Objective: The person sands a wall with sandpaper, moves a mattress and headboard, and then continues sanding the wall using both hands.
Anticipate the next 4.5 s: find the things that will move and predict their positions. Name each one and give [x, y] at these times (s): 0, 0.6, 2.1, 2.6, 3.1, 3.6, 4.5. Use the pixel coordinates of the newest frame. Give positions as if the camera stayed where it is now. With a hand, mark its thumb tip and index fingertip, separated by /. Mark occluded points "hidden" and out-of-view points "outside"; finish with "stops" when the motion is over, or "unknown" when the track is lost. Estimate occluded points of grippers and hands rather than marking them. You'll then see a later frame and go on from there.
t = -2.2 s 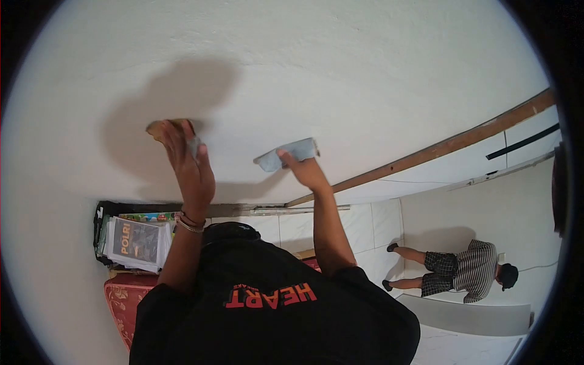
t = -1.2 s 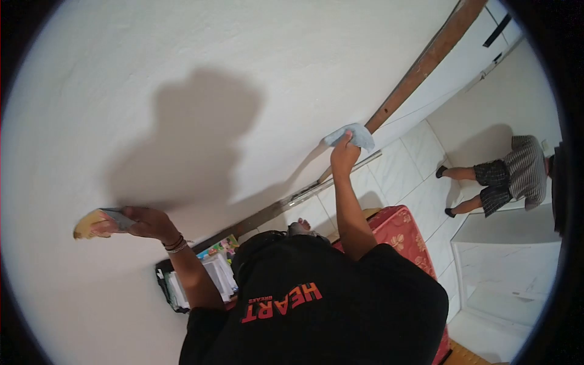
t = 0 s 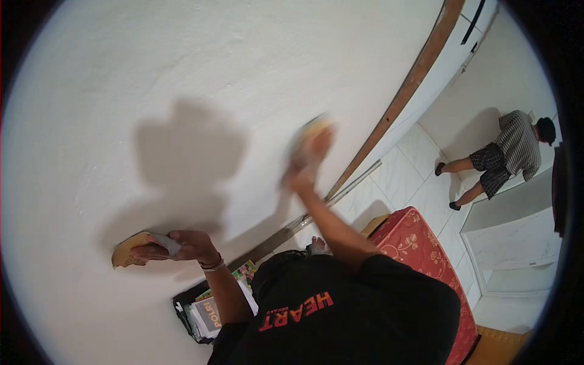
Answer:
worn grey sandpaper sheet: hidden [145, 247] [147, 245] [149, 245] [164, 254] [185, 290] [226, 286]
light blue-grey sandpaper sheet: [312, 139] [409, 81] [350, 132] [359, 119] [358, 102] [351, 99] [295, 230]
right hand: [301, 146]/[328, 126] [385, 85]/[376, 86] [338, 137]/[336, 130] [341, 129]/[348, 120] [319, 120]/[337, 108] [310, 119]/[329, 107] [297, 228]/[296, 228]

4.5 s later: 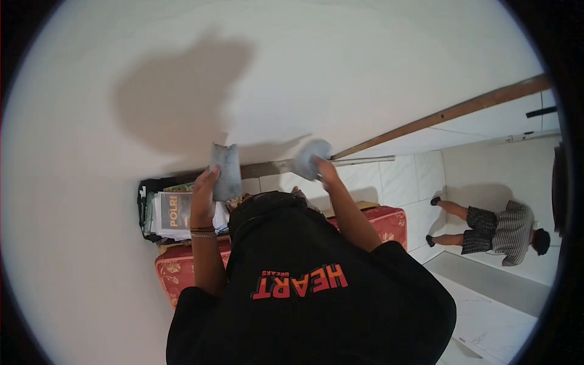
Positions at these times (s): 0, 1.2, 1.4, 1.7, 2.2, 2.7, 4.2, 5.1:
worn grey sandpaper sheet: [225, 172] [300, 144] [255, 145] [186, 172] [170, 180] [198, 169] [196, 163] [161, 173]
light blue-grey sandpaper sheet: [310, 158] [302, 181] [311, 160] [282, 141] [247, 140] [289, 138] [258, 137] [194, 136]
left hand: [215, 168]/[223, 163] [292, 155]/[289, 158] [249, 157]/[247, 150] [183, 182]/[176, 170] [167, 190]/[161, 181] [191, 178]/[185, 166] [185, 169]/[180, 158] [153, 179]/[151, 169]
right hand: [315, 157]/[311, 158] [315, 175]/[312, 181] [321, 163]/[315, 166] [282, 142]/[283, 141] [249, 134]/[254, 134] [296, 130]/[305, 138] [267, 120]/[272, 128] [200, 132]/[209, 137]

